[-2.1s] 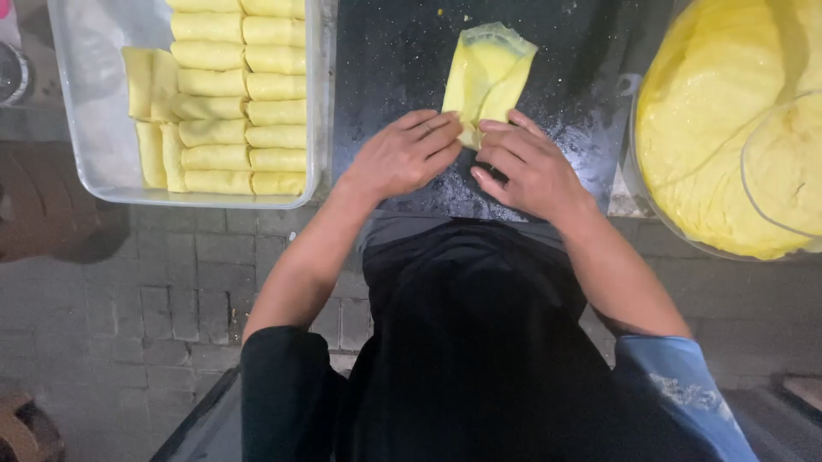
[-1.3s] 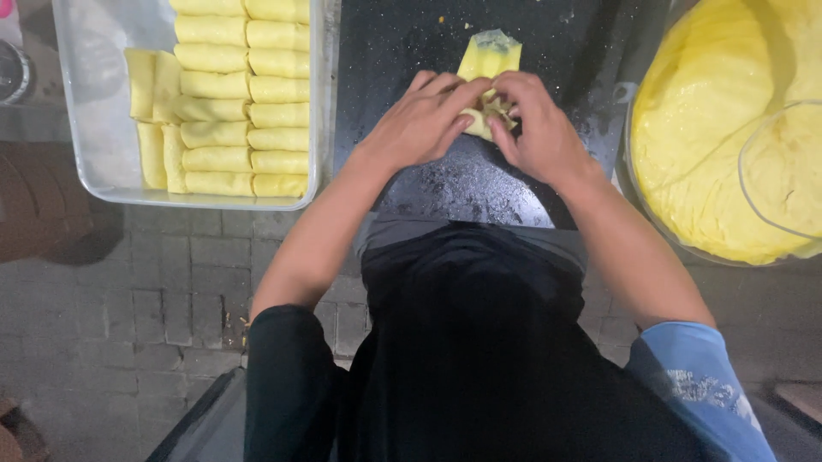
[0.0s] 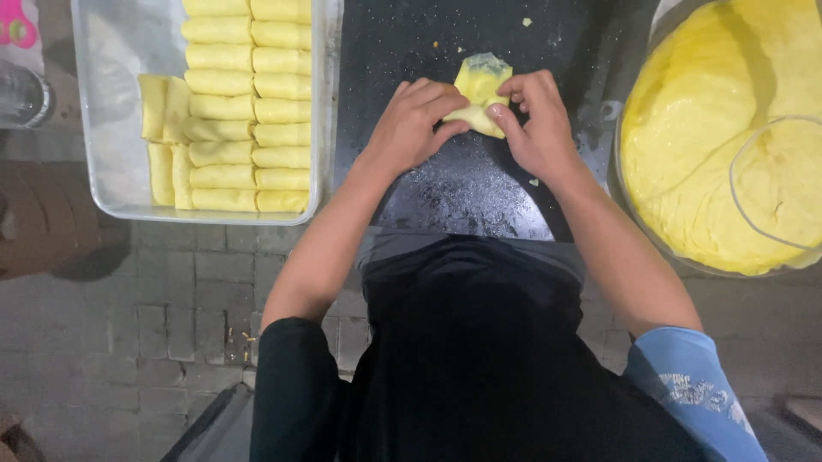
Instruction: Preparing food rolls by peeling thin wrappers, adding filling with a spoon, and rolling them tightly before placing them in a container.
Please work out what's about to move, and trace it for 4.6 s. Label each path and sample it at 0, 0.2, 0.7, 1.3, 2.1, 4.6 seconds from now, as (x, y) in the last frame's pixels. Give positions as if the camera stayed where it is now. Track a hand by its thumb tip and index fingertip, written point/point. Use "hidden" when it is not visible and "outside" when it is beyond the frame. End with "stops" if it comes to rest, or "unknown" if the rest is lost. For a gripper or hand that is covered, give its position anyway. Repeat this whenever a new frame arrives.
yellow wrapper roll: (479, 105) (482, 99) (480, 92) (489, 73) (499, 66) hidden
left hand: (467, 126)/(469, 106) (470, 108)/(471, 96) (480, 110)/(482, 78) (488, 45)/(477, 42) (486, 66)/(491, 49) (157, 48)/(136, 40)
right hand: (495, 108)/(500, 95) (480, 137)/(490, 112) (508, 88)/(501, 67) (516, 63)/(508, 63) (495, 77)/(508, 31) outside

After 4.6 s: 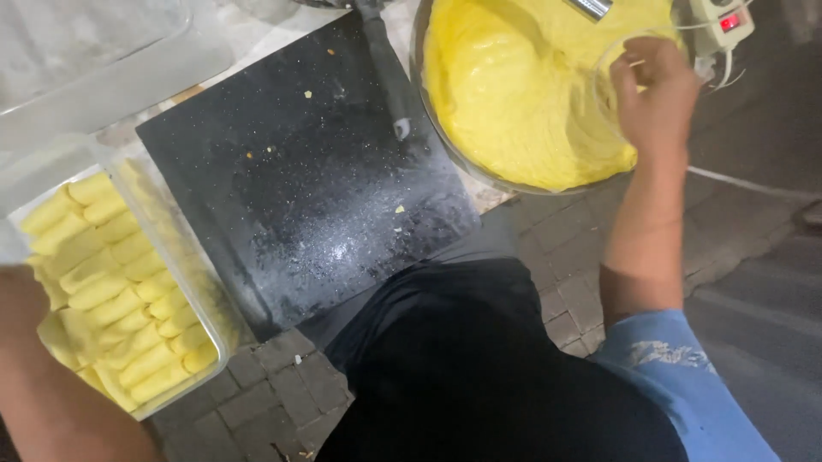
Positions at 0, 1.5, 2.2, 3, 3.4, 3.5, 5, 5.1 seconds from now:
yellow wrapper roll: hidden (533, 114) (340, 233) (317, 190) stops
left hand: (62, 278)/(41, 282) (478, 132)/(486, 123) (269, 230)/(271, 215) (295, 259)/(263, 225) (298, 261)/(281, 245) stops
right hand: (616, 60)/(616, 46) (580, 88)/(577, 81) (376, 178)/(374, 175) (359, 83)/(354, 61) outside outside outside outside

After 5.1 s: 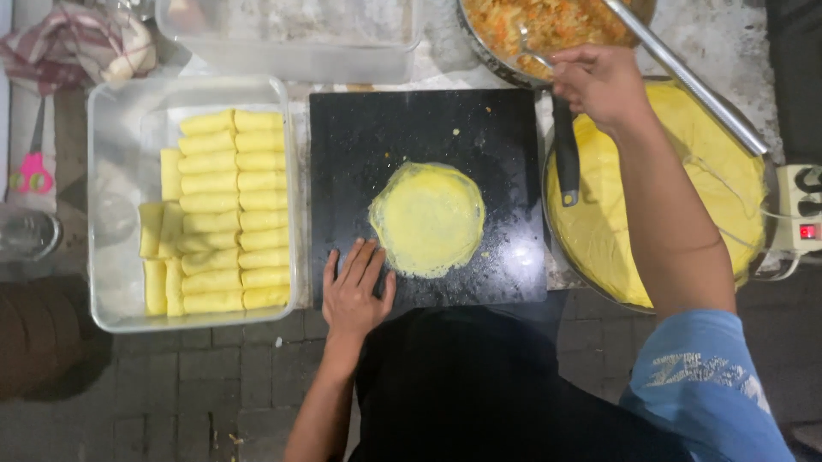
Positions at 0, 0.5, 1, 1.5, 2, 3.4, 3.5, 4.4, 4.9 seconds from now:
metal spoon: (532, 50) (456, 222) (444, 238) (479, 217) (473, 214) hidden hidden (540, 57) (540, 57)
portion of orange filling: hidden (447, 214) (427, 233) (425, 236) (434, 244) (436, 245) (443, 245) (420, 247) (427, 245)
left hand: (391, 269)/(385, 251) (390, 268)/(382, 250) (425, 260)/(428, 246) (427, 255)/(427, 246) (435, 251)/(432, 235) (444, 257)/(436, 234) (448, 252)/(445, 238) (428, 267)/(420, 234) (407, 258)/(405, 242)
right hand: (558, 71)/(550, 64) (511, 261)/(497, 240) (485, 271)/(471, 258) (521, 256)/(511, 245) (524, 230)/(511, 225) unknown

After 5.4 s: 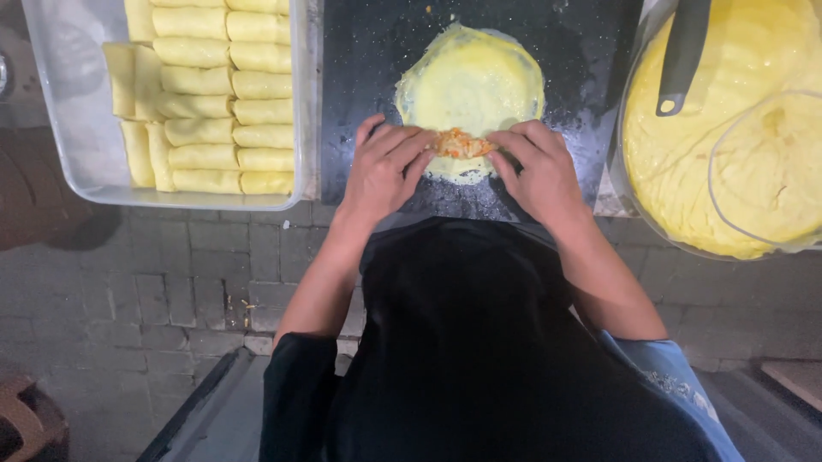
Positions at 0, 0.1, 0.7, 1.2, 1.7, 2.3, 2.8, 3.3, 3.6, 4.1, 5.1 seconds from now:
left hand: (435, 153)/(438, 138) (448, 158)/(445, 132) (443, 152)/(440, 133) (445, 180)/(440, 171) (455, 170)/(447, 163) (467, 157)/(462, 162) (469, 153)/(457, 174) (477, 167)/(464, 168) (464, 163)/(460, 159) (467, 133)/(465, 127) (459, 135)/(451, 107)
right hand: (490, 151)/(491, 138) (493, 151)/(493, 139) outside/(774, 48) (716, 25)/(716, 21) (465, 179)/(471, 165) (489, 173)/(489, 161) (470, 187)/(488, 166) (479, 160)/(487, 162) (479, 181)/(494, 168) (489, 135)/(492, 135) (495, 131)/(496, 120)

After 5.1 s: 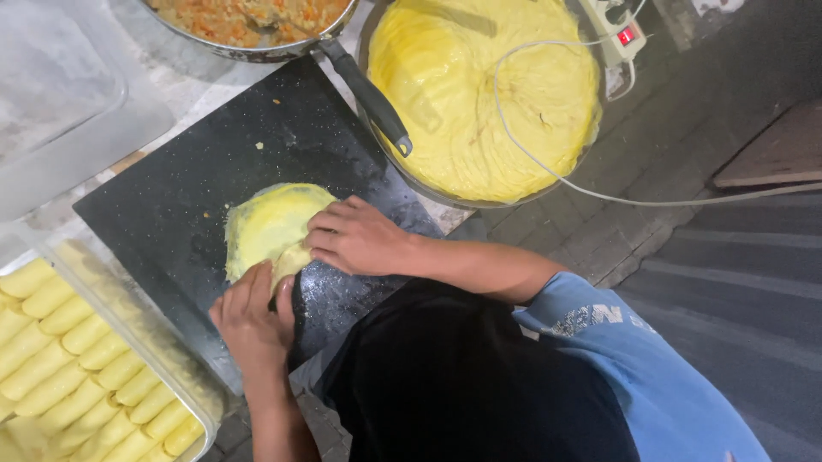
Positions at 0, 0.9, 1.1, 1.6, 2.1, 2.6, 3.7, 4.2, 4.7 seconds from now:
yellow wrapper roll: (281, 235) (261, 246) (248, 255) (251, 248) (247, 244) (246, 246) (237, 227) (226, 228) (218, 232)
left hand: (293, 276)/(272, 263) (257, 298)/(255, 303) (265, 288)/(262, 284) (297, 280)/(293, 280) (270, 251)/(256, 232) (285, 267)/(253, 252) (238, 220)/(238, 211) (201, 193)/(189, 197) (240, 216)/(220, 199)
right hand: (310, 256)/(308, 246) (339, 234)/(336, 230) (310, 266)/(307, 258) (313, 263)/(305, 258) (279, 237)/(245, 223) (305, 257)/(288, 228) (270, 216)/(260, 204) (247, 212)/(238, 200) (243, 216)/(220, 198)

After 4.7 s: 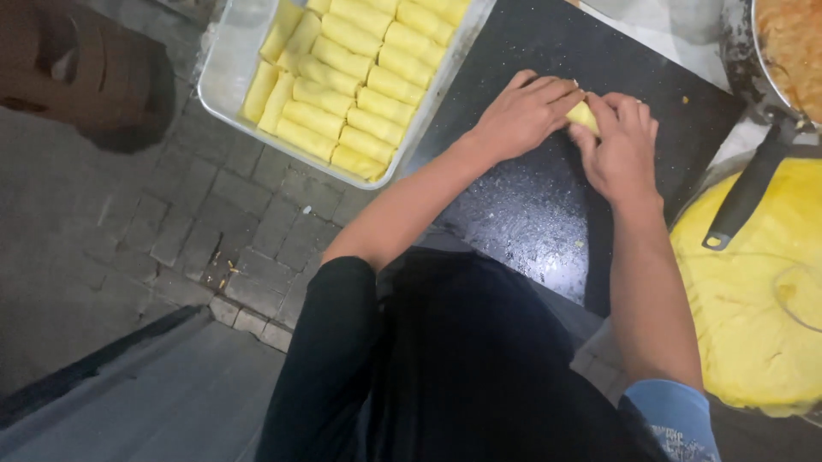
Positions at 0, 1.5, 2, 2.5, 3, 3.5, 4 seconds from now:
yellow wrapper roll: (582, 117) hidden hidden hidden hidden outside outside
black-handled pan of filling: (786, 54) (786, 54) (786, 54) (786, 54) (786, 54) (786, 54) outside
right hand: (578, 126)/(587, 98) (594, 233)/(605, 221) (596, 227)/(604, 218) (600, 227)/(602, 218) (807, 303)/(793, 297) outside/(821, 222) outside/(818, 227)

